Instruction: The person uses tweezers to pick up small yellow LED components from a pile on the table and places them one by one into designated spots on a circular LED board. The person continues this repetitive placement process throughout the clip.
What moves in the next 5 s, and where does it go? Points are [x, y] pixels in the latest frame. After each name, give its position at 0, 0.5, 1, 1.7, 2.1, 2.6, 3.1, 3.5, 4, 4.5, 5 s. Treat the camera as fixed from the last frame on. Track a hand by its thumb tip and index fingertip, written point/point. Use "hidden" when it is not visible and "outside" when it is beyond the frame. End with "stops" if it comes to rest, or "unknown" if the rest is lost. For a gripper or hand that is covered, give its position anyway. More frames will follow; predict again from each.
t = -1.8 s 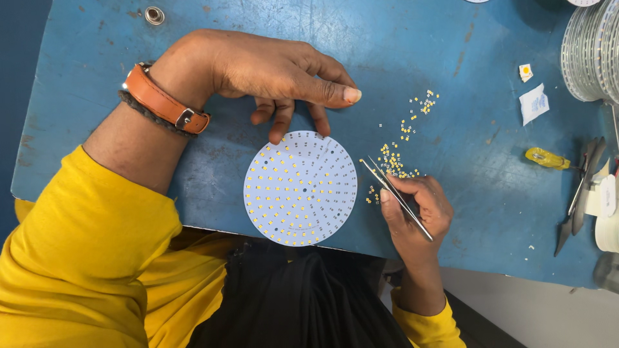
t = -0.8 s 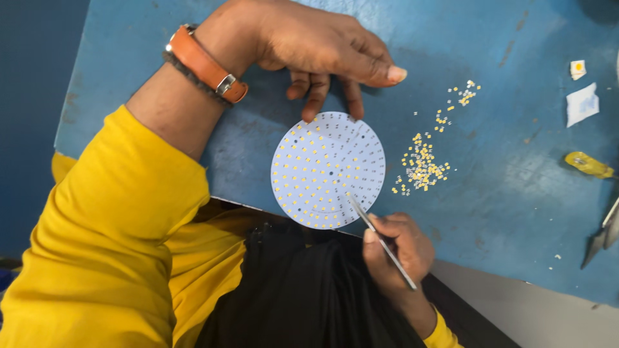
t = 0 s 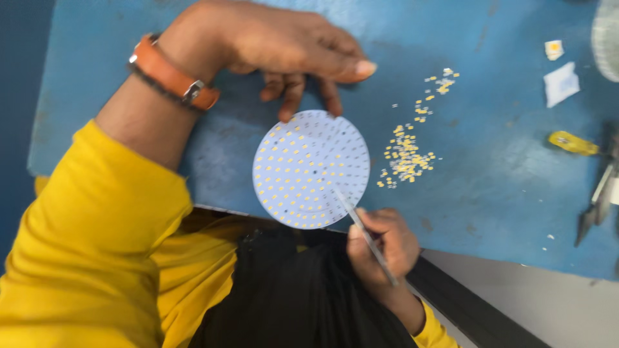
metal tweezers: [368, 239] [411, 208] [414, 205] [349, 242] [412, 234] [400, 233] [401, 232] [401, 233] [400, 236] [454, 214] [452, 204]
small yellow LED chip: hidden hidden [390, 158] [324, 194] hidden hidden hidden hidden hidden hidden hidden
right hand: [354, 224]/[365, 215] [397, 194]/[407, 187] [401, 191]/[407, 185] [338, 225]/[349, 225] [400, 218]/[411, 212] [387, 221]/[399, 213] [388, 221]/[399, 213] [387, 224]/[398, 213] [385, 226]/[396, 215] [472, 223]/[458, 225] [463, 208]/[453, 213]

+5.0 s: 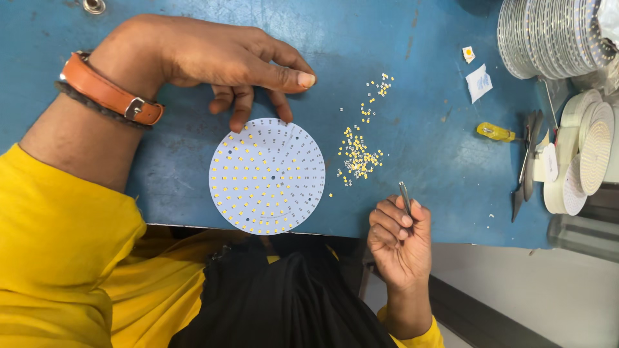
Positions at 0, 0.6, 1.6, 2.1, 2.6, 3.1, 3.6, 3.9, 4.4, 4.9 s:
metal tweezers: [405, 199] [397, 199] [335, 230] [379, 251] [373, 240] [366, 237] [376, 234] [375, 233] [369, 237] [369, 237]
small yellow LED chip: [331, 194] [331, 194] [331, 194] [331, 194] [331, 194] [338, 194] [349, 187] stops
right hand: [415, 202]/[407, 207] [414, 204]/[402, 209] [321, 224]/[328, 213] [360, 237]/[372, 228] [359, 233]/[365, 221] [354, 225]/[361, 220] [363, 223]/[372, 216] [364, 222]/[370, 215] [355, 224]/[366, 219] [356, 225]/[364, 220]

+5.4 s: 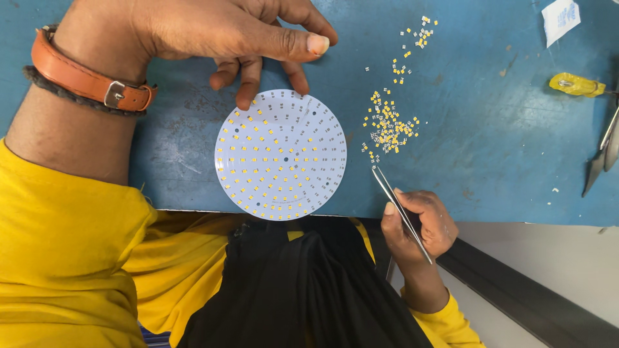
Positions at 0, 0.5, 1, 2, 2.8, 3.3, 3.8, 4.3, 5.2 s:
metal tweezers: [403, 216] [396, 216] [388, 220] [393, 223] [393, 221] [396, 218] [401, 220] [401, 219] [405, 226]
small yellow LED chip: [373, 167] [369, 171] [358, 178] [353, 179] [355, 178] [361, 176] [361, 176] [363, 179] [359, 182]
right hand: [388, 203]/[401, 197] [382, 202]/[393, 197] [376, 205]/[385, 202] [380, 207]/[390, 203] [379, 207]/[387, 203] [382, 204]/[393, 200] [388, 205]/[395, 200] [385, 206]/[396, 200] [389, 211]/[398, 208]

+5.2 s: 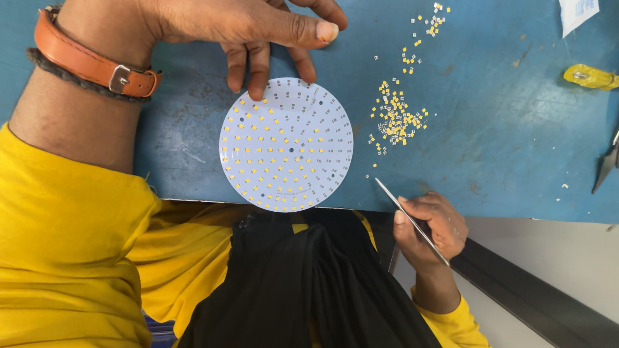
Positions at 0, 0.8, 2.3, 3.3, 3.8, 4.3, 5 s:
metal tweezers: [413, 222] [420, 221] [408, 205] [405, 209] [418, 212] [411, 216] [383, 229]
small yellow LED chip: [368, 176] [384, 175] [368, 160] stops
small yellow LED chip: [374, 165] [374, 165] [374, 165] [374, 165] [374, 165] [374, 165] [340, 187]
right hand: [397, 207]/[406, 203] [406, 205]/[416, 201] [392, 191]/[402, 186] [388, 196]/[400, 186] [402, 198]/[412, 191] [393, 202]/[405, 193] [368, 216]/[378, 210]

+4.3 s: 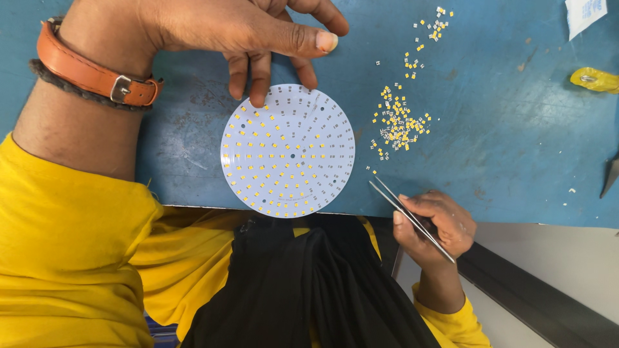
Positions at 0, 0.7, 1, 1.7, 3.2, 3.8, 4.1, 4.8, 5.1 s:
metal tweezers: [414, 220] [386, 233] [346, 239] [412, 202] [362, 229] [412, 201] [413, 201] [409, 204] [403, 215]
small yellow LED chip: [374, 172] [344, 190] [310, 189] hidden hidden hidden hidden hidden hidden
small yellow LED chip: hidden hidden hidden hidden hidden [377, 154] [377, 154] [372, 159] [360, 173]
left hand: [325, 46]/[332, 22] [326, 39]/[333, 12] [325, 39]/[329, 10] [309, 45]/[324, 25] [315, 44]/[319, 9] [316, 46]/[326, 19] [312, 47]/[325, 19] [316, 45]/[324, 16] [315, 41]/[322, 9]
right hand: [396, 206]/[408, 197] [370, 220]/[381, 214] [331, 223]/[342, 218] [400, 187]/[410, 179] [345, 214]/[356, 210] [396, 189]/[407, 181] [397, 188]/[408, 179] [391, 192]/[405, 183] [388, 200]/[396, 195]

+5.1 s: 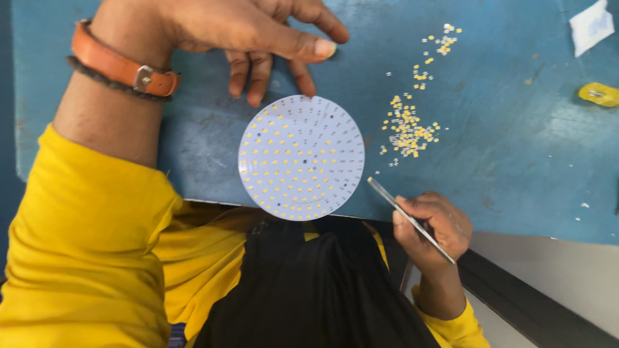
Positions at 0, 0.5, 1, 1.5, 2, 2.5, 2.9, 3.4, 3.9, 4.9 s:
metal tweezers: [412, 220] [393, 222] [422, 206] [428, 201] [391, 190] [433, 169] [424, 175] [427, 178] [410, 196] [435, 162]
small yellow LED chip: [369, 179] [343, 188] hidden hidden hidden hidden hidden hidden hidden hidden
small yellow LED chip: hidden hidden [379, 152] [377, 165] [333, 171] hidden hidden hidden hidden hidden
left hand: [325, 56]/[333, 27] [325, 53]/[332, 27] [322, 54]/[335, 39] [325, 58]/[336, 39] [329, 56]/[336, 31] [324, 59]/[340, 38] [324, 59]/[342, 40] [324, 60]/[342, 40] [329, 55]/[337, 36] [324, 58]/[343, 38]
right hand: [397, 206]/[405, 200] [371, 215]/[381, 204] [405, 194]/[410, 182] [406, 189]/[412, 178] [368, 195]/[372, 175] [413, 154]/[420, 146] [404, 163]/[412, 153] [404, 169]/[413, 155] [388, 201]/[391, 182] [414, 152]/[423, 140]

